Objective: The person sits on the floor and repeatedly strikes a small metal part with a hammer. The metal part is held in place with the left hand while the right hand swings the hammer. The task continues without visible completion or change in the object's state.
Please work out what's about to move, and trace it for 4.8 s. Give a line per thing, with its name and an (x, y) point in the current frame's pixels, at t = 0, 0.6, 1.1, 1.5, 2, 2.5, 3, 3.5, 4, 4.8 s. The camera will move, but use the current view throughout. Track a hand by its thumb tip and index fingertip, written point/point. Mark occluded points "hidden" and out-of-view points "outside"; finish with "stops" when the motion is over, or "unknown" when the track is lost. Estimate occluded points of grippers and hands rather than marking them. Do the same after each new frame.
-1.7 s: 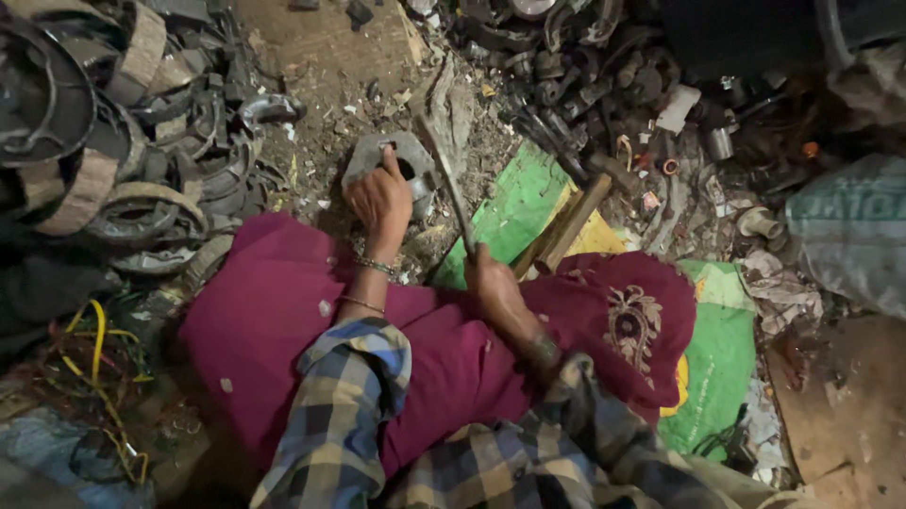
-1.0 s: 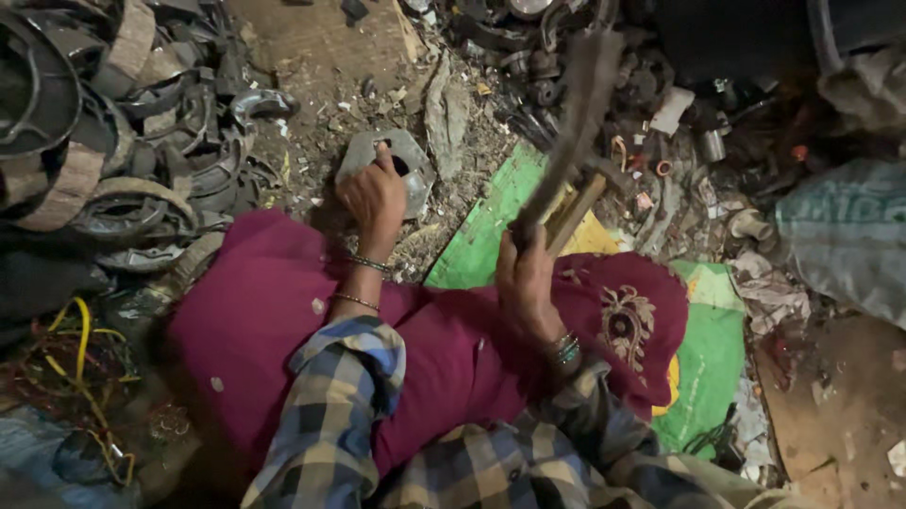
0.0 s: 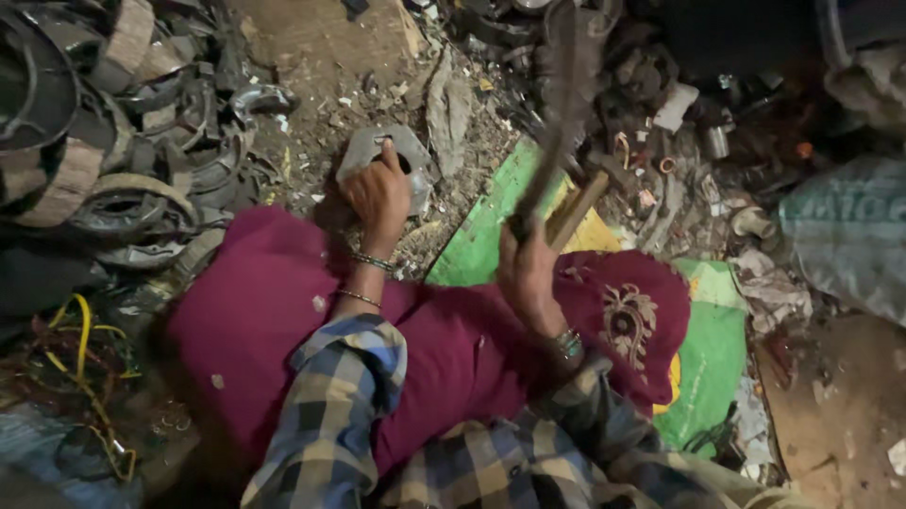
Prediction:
long curved metal blade: (561, 120) (589, 162) (454, 175) (446, 185) (520, 195) (577, 206) (605, 201) (631, 198) (623, 189) (498, 155)
small shiny metal part: (418, 185) (415, 182) (408, 176) (405, 164) (412, 170) stops
left hand: (390, 138)/(387, 180) (387, 138)/(387, 182) (388, 136)/(379, 172) (397, 188)/(381, 171) (406, 192)/(391, 181) (398, 186)/(395, 176) (387, 173)/(392, 179) (391, 173)/(396, 175) (395, 177)/(394, 175) (391, 170)/(396, 168)
right hand: (503, 235)/(513, 227) (497, 234)/(505, 229) (456, 249)/(473, 240) (452, 252)/(467, 242) (470, 250)/(484, 239) (490, 247)/(500, 244) (495, 240)/(505, 232) (500, 237)/(511, 231) (502, 235)/(508, 235) (489, 240)/(500, 229)

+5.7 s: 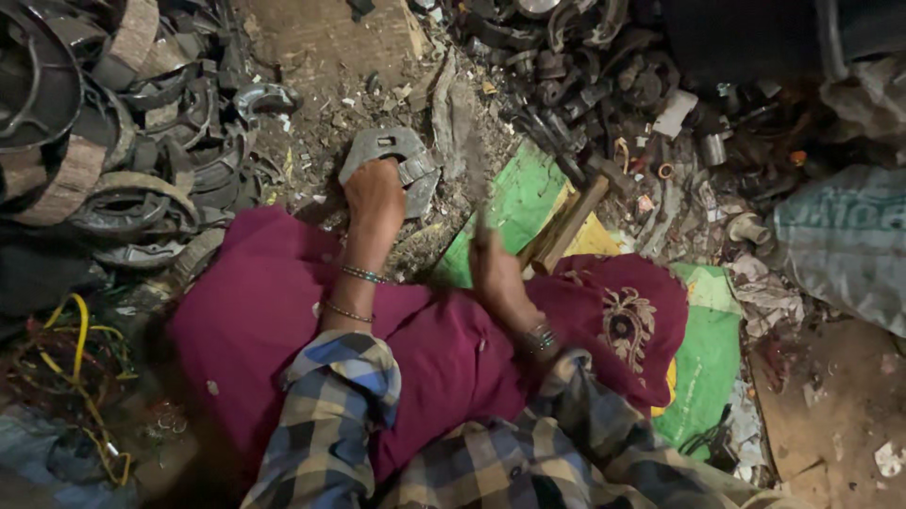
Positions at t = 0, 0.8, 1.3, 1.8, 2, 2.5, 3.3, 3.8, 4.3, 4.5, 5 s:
long curved metal blade: (478, 170) (529, 142) (512, 144) (492, 148) (557, 160) (539, 147) (511, 163) (453, 173) (468, 168) (571, 126) (571, 117)
right hand: (476, 248)/(485, 240) (497, 238)/(510, 231) (492, 241)/(506, 232) (484, 238)/(498, 228) (494, 238)/(507, 230) (496, 238)/(509, 235) (498, 239)/(509, 232) (465, 254)/(477, 241) (471, 245)/(486, 240) (509, 238)/(517, 235) (517, 236)/(523, 231)

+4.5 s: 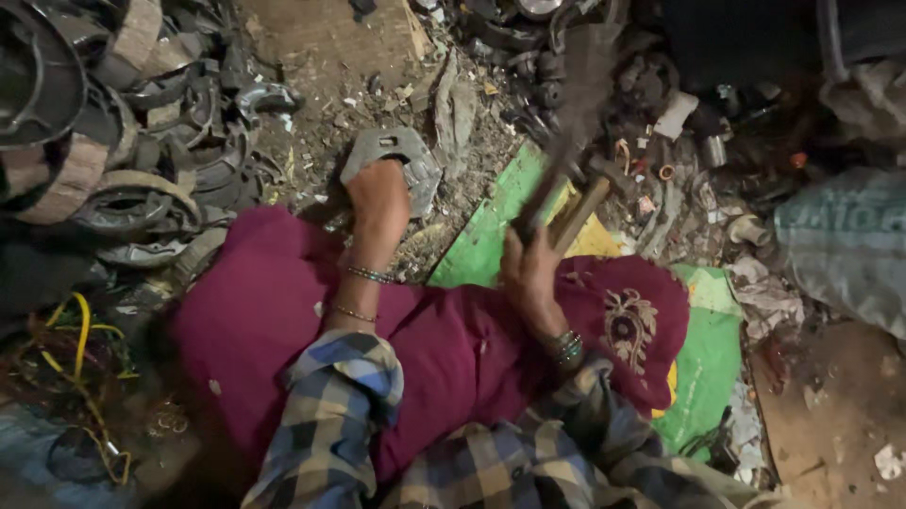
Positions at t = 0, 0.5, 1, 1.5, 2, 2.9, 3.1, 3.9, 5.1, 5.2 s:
long curved metal blade: (572, 127) (572, 118) (522, 138) (526, 140) (503, 153) (454, 170) (528, 127) (440, 176) (514, 145) (551, 124)
right hand: (510, 239)/(518, 236) (518, 236)/(524, 232) (492, 241)/(502, 238) (498, 233)/(512, 229) (485, 236)/(498, 235) (468, 244)/(479, 238) (497, 239)/(510, 228) (464, 248)/(474, 237) (493, 233)/(506, 228) (504, 233)/(513, 227)

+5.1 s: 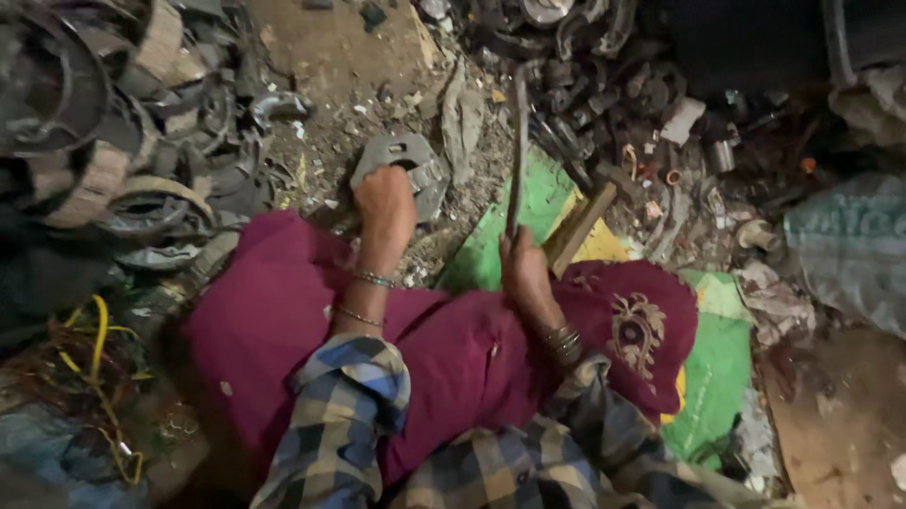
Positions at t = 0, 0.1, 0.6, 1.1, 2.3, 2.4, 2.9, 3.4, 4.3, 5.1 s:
long curved metal blade: (521, 151) (558, 131) (538, 141) (514, 164) (477, 188) (477, 188) (497, 198) (589, 218) (605, 194) (488, 192)
left hand: (392, 179)/(396, 186) (397, 184)/(400, 188) (398, 181)/(401, 186) (400, 187)/(397, 182) (408, 150)/(407, 157) (399, 151)/(399, 168) (400, 151)/(392, 176) (407, 153)/(399, 179) (404, 158)/(395, 186) (398, 155)/(391, 186)
right hand: (501, 239)/(513, 233) (511, 238)/(520, 233) (498, 248)/(506, 243) (495, 251)/(509, 246) (468, 253)/(477, 253) (468, 252)/(477, 254) (468, 266)/(480, 254) (485, 255)/(492, 255) (505, 262)/(507, 255) (479, 263)/(490, 255)

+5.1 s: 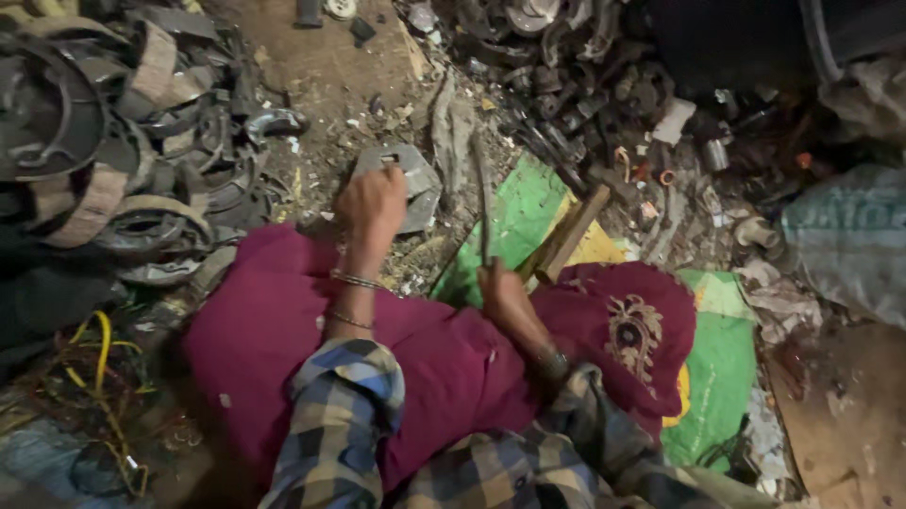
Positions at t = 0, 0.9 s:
long curved metal blade: (484, 198) (461, 202)

